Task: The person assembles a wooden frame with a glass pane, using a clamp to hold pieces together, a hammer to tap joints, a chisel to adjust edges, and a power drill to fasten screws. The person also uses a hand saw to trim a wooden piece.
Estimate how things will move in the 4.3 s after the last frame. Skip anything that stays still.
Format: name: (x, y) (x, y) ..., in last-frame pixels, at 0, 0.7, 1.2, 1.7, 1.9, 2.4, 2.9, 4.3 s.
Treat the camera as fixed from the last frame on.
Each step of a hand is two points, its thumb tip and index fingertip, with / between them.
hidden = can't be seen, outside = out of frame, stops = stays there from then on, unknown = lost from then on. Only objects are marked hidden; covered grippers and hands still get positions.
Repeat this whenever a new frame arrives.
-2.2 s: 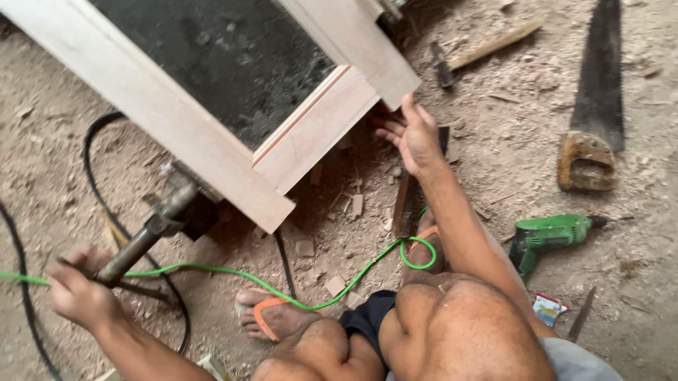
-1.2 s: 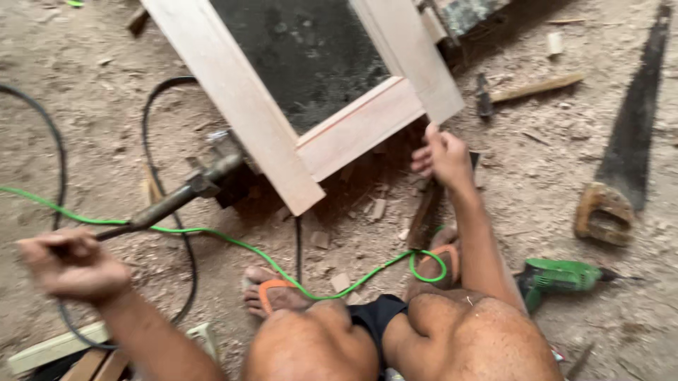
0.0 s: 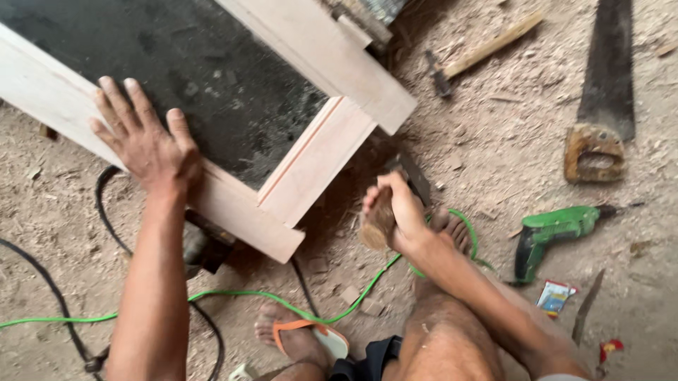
wooden frame with glass pane: (185, 85) (200, 92) (207, 95) (213, 98) (209, 94) (199, 79) (190, 68) (248, 118)
heavy square-headed hammer: (394, 201) (385, 224) (327, 269) (313, 262) (327, 262) (323, 260) (351, 240) (410, 119)
left hand: (174, 110)/(127, 82) (196, 113)/(156, 79) (201, 118)/(171, 87) (200, 116)/(176, 87) (200, 116)/(175, 86) (202, 115)/(179, 86) (194, 113)/(175, 84) (314, 127)/(324, 126)
right hand: (379, 176)/(378, 185) (368, 221)/(369, 227) (313, 255)/(315, 262) (307, 253)/(307, 266) (309, 249)/(309, 258) (304, 250)/(305, 260) (330, 246)/(336, 243) (406, 129)/(410, 111)

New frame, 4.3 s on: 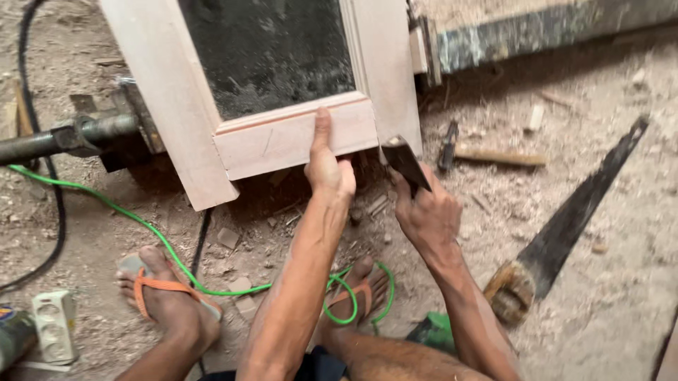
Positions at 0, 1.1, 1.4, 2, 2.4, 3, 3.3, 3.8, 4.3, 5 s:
wooden frame with glass pane: (270, 58) (271, 59) (270, 53) (274, 47) (218, 10) stops
metal bar clamp with screw handle: (72, 138) (72, 138) (72, 138) (72, 138) (72, 138) (62, 138) (75, 138) (113, 136) (122, 137) (106, 136)
heavy square-headed hammer: (407, 169) (411, 168) (413, 164) (417, 218) stops
left hand: (323, 114)/(328, 121) (325, 112)/(324, 119) (325, 111)/(325, 120) (345, 126)/(348, 126) (320, 188)/(315, 197) outside outside (32, 156)/(18, 169) (25, 200)/(18, 201) (33, 207)/(15, 205)
right hand: (399, 175)/(412, 163) (403, 174)/(421, 170) (399, 179)/(412, 171) (413, 205)/(432, 222) (414, 182)/(432, 196) (261, 202)/(261, 187) (139, 171)/(124, 133) (132, 127)/(120, 105) (136, 146)/(127, 106) (132, 145)/(126, 110)

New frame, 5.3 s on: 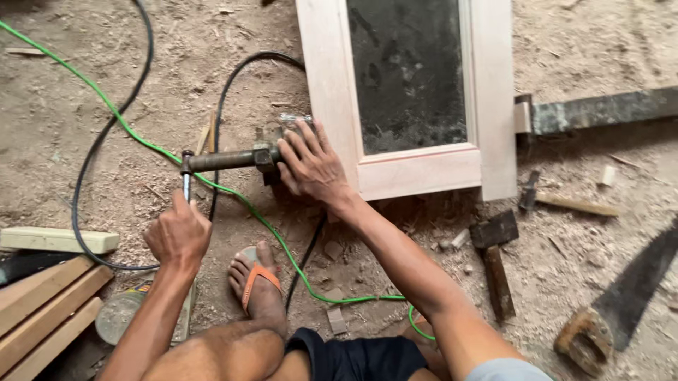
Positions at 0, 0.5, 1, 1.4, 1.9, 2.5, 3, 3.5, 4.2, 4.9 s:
wooden frame with glass pane: (408, 79) (408, 79) (409, 111) (408, 119) (401, 121) (443, 98) (404, 103) stops
thin pale wooden peg: hidden hidden hidden hidden hidden (205, 141) (205, 141) (217, 133) (158, 97) outside
left hand: (190, 204)/(182, 204) (200, 199)/(188, 191) (343, 193)/(355, 192) (344, 198)/(357, 201) (340, 197)/(351, 198) (186, 131)/(184, 120) (200, 138)/(196, 139) (214, 143)/(198, 146) (179, 111)/(172, 115) (273, 14)/(279, 20)
right hand: (282, 164)/(283, 139) (306, 233)/(301, 220) (454, 295)/(445, 279) (439, 271)/(449, 266) (502, 196)/(512, 207) (512, 192)/(537, 190) (420, 233)/(429, 223) (350, 269)/(352, 250) (354, 266)/(352, 250) (382, 272)/(385, 253)

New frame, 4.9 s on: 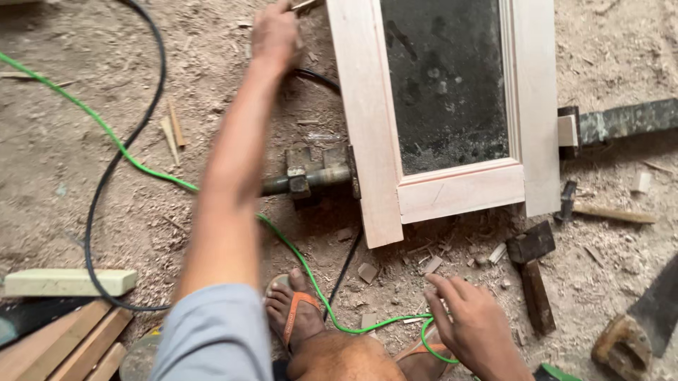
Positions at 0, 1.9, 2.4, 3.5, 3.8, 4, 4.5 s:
green corded power drill: (556, 374) outside outside (488, 261) (498, 279) (513, 270) (473, 255)
thin pale wooden peg: (304, 5) hidden (206, 121) stops
right hand: (429, 298)/(429, 277) outside outside (475, 288)/(496, 265) (482, 283)/(502, 270) (494, 280)/(507, 264) (482, 270)/(496, 266)

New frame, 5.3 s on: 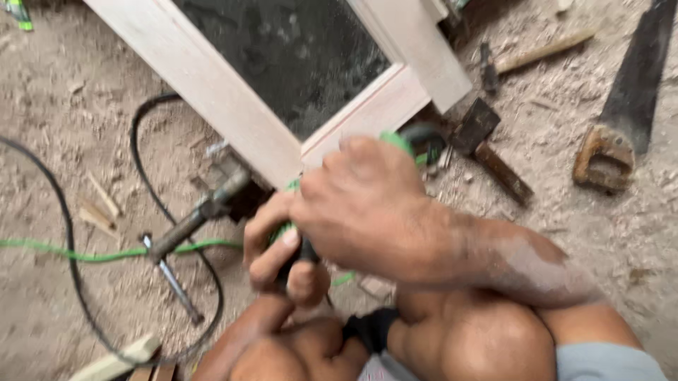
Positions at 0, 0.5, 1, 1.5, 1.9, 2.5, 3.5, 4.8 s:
green corded power drill: (312, 217) (302, 204) (309, 223) (308, 192) (302, 203) (312, 246) (323, 277) (321, 241)
left hand: (297, 263)/(286, 233) (289, 247)/(258, 177) (298, 268)/(284, 206) (313, 223)/(280, 169) (304, 230)/(296, 168) (314, 279)/(309, 195) (335, 323)/(310, 243) (343, 268)/(306, 210)
right hand: (329, 220)/(346, 216) (312, 207)/(330, 201) (329, 209)/(338, 199) (334, 183)/(338, 177) (347, 190)/(352, 185) (370, 245)/(373, 233) (369, 263)/(364, 243) (343, 217)/(352, 210)

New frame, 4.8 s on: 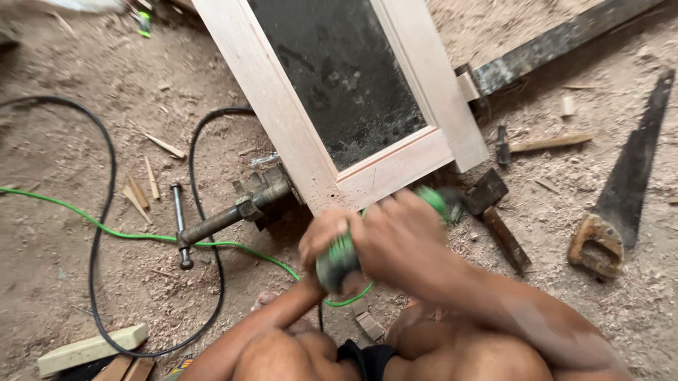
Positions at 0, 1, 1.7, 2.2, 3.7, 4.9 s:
green corded power drill: (347, 256) (353, 252) (570, 167) (559, 162) (555, 176) (598, 156)
left hand: (364, 283)/(343, 225) (372, 279)/(359, 217) (580, 195)/(570, 159) (563, 181)/(563, 153) (567, 193)/(552, 133) (607, 193)/(608, 149)
right hand: (369, 240)/(378, 236) (391, 242)/(376, 217) (572, 204)/(582, 196) (567, 193)/(577, 183) (570, 185)/(570, 152) (613, 180)/(623, 188)

